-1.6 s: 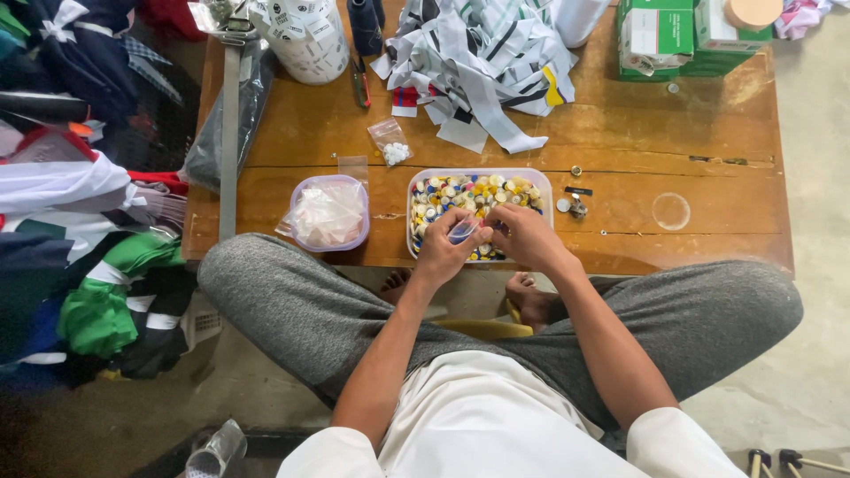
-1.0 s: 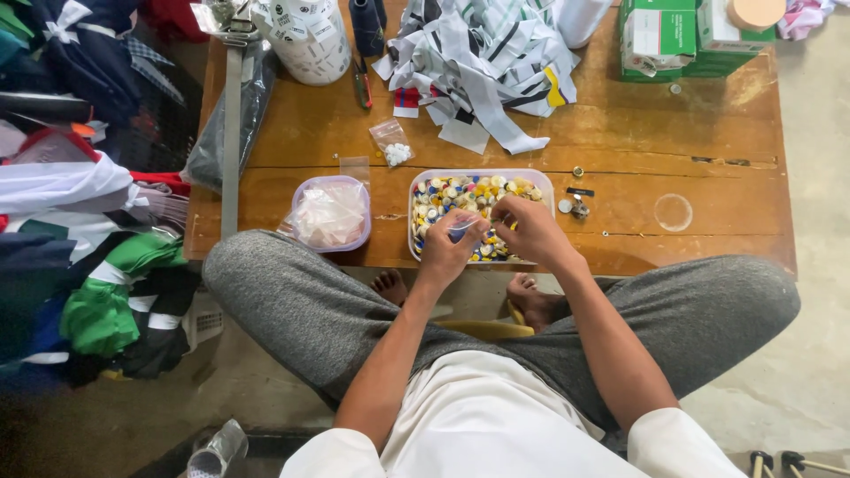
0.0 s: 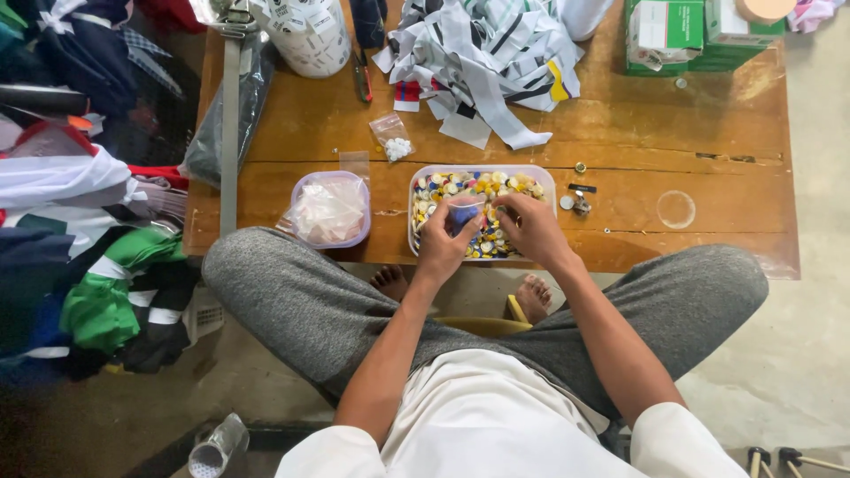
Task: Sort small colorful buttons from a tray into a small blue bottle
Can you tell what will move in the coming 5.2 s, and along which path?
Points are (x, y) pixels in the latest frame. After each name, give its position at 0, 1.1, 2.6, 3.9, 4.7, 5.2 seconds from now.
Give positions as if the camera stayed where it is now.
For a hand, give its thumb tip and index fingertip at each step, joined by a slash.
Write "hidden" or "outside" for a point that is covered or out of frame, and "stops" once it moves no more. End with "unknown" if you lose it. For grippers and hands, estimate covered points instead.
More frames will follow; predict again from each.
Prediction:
right hand: (494, 215)/(491, 203) (493, 214)/(487, 206) (493, 212)/(490, 192) (505, 195)/(500, 184) (505, 192)/(499, 182) (517, 194)/(510, 177)

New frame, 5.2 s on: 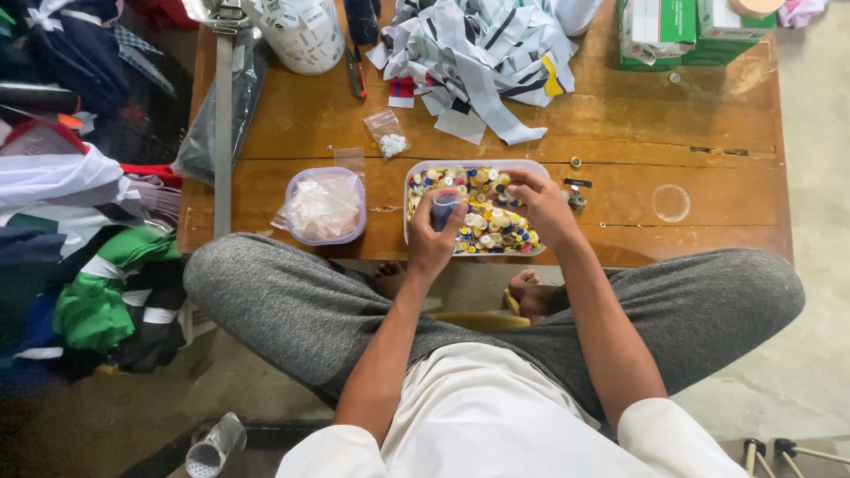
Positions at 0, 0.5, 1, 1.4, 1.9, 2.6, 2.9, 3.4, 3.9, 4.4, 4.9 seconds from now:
small clear bag of blue buttons: (445, 208) (446, 208) (448, 209) (450, 209) (455, 217) (459, 218) (460, 217) (452, 213) (451, 211) (446, 211) (461, 218)
left hand: (467, 203)/(458, 194) (469, 204)/(460, 196) (472, 203)/(464, 196) (475, 203)/(466, 199) (484, 211)/(473, 203) (487, 217)/(477, 214) (485, 214)/(470, 217) (478, 205)/(465, 201) (476, 206)/(463, 202) (471, 202)/(460, 200) (490, 221)/(476, 209)
right hand: (513, 189)/(505, 172) (511, 205)/(504, 166) (503, 196)/(494, 183) (494, 199)/(489, 190) (501, 188)/(502, 174) (491, 197)/(489, 188) (485, 217)/(482, 209) (503, 191)/(495, 180) (501, 196)/(492, 182) (475, 220)/(473, 211) (483, 201)/(486, 187)

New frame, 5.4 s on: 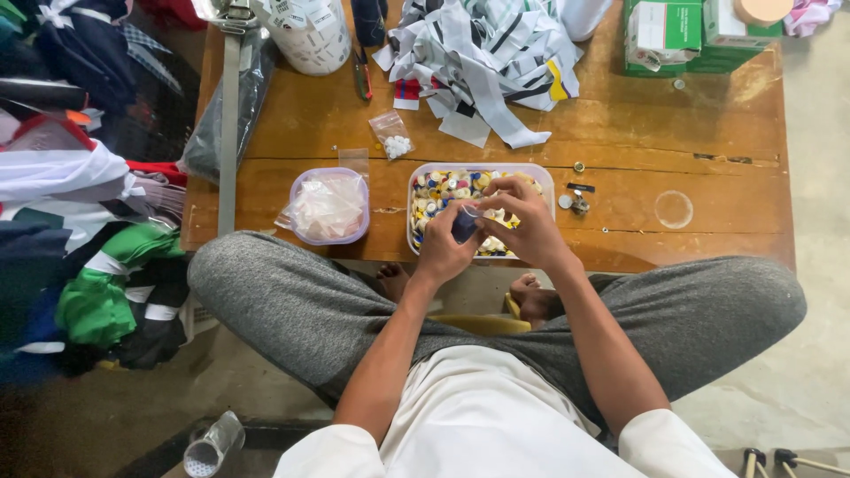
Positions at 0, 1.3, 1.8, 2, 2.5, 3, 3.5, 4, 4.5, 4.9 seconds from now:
left hand: (490, 224)/(480, 210) (482, 215)/(473, 200) (490, 227)/(472, 208) (481, 218)/(467, 214) (493, 234)/(471, 213) (492, 232)/(472, 202) (483, 222)/(462, 197) (482, 222)/(468, 199) (491, 229)/(478, 216) (494, 224)/(478, 207)
right hand: (479, 220)/(476, 207) (504, 231)/(500, 222) (502, 224)/(497, 213) (504, 221)/(498, 213) (510, 207)/(503, 198) (519, 201)/(508, 179) (534, 199)/(516, 183) (524, 219)/(518, 221) (509, 214)/(501, 203) (506, 204)/(501, 188)

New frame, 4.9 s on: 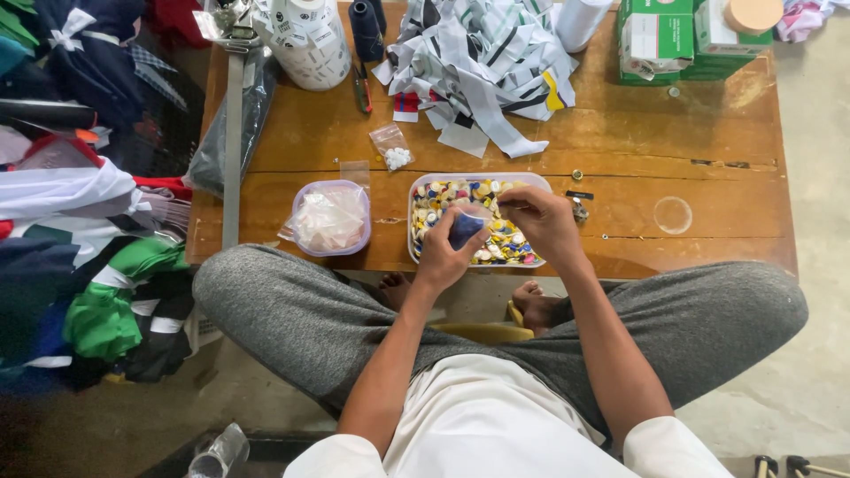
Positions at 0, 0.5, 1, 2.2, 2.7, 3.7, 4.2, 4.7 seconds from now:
left hand: (493, 233)/(476, 216) (494, 233)/(486, 216) (472, 217)/(479, 209) (477, 224)/(469, 199) (483, 229)/(470, 211) (479, 222)/(471, 208) (472, 218)/(467, 209) (462, 214)/(464, 209)
right hand: (504, 213)/(499, 197) (483, 219)/(483, 208) (500, 198)/(497, 190) (506, 209)/(500, 193) (509, 207)/(501, 195) (487, 234)/(478, 212) (490, 237)/(489, 226) (495, 211)/(490, 193)

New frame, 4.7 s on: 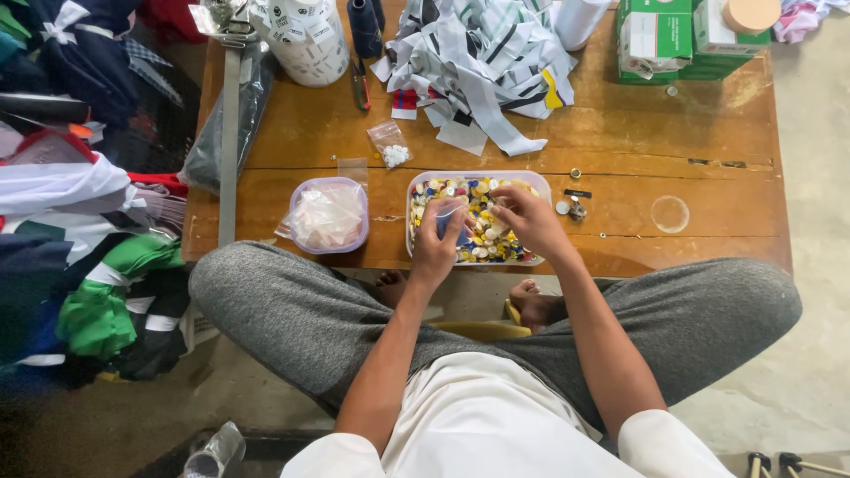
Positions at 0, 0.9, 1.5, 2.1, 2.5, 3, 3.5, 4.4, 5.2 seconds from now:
left hand: (462, 212)/(463, 206) (467, 210)/(464, 209) (468, 211)/(465, 208) (467, 209)/(466, 208) (467, 210)/(466, 208) (459, 208)/(462, 206) (454, 206)/(458, 203) (484, 223)/(468, 217) (473, 217)/(473, 207)
right hand: (495, 209)/(489, 191) (502, 199)/(497, 190) (494, 212)/(493, 201) (491, 213)/(488, 207) (498, 211)/(494, 203) (512, 203)/(503, 186) (488, 224)/(490, 215) (497, 204)/(494, 194) (490, 214)/(489, 199)

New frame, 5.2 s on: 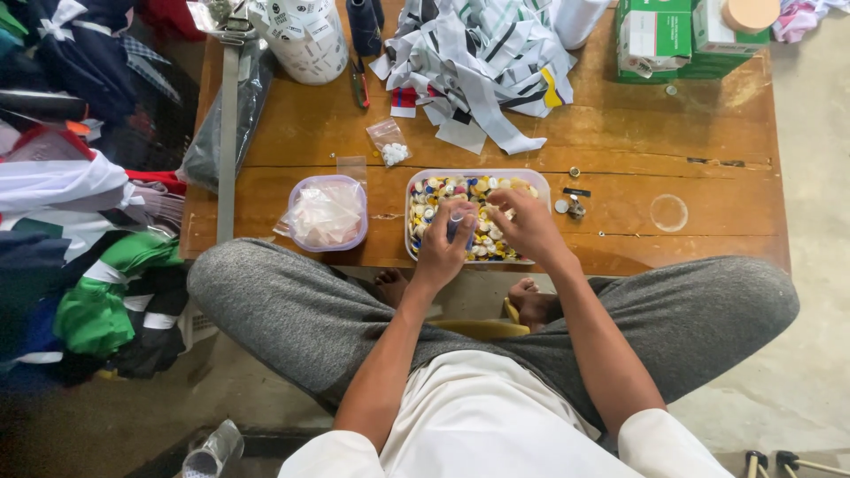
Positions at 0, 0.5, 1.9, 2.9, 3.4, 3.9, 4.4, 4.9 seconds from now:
left hand: (472, 215)/(471, 206) (480, 224)/(467, 198) (474, 219)/(460, 198) (482, 222)/(471, 211) (476, 215)/(469, 212) (493, 231)/(482, 221) (486, 222)/(482, 223) (476, 218)/(474, 219)
right hand: (489, 213)/(488, 198) (487, 229)/(482, 215) (500, 196)/(493, 187) (493, 215)/(488, 204) (493, 205)/(489, 194) (483, 217)/(484, 212) (493, 207)/(488, 195) (477, 232)/(480, 221)

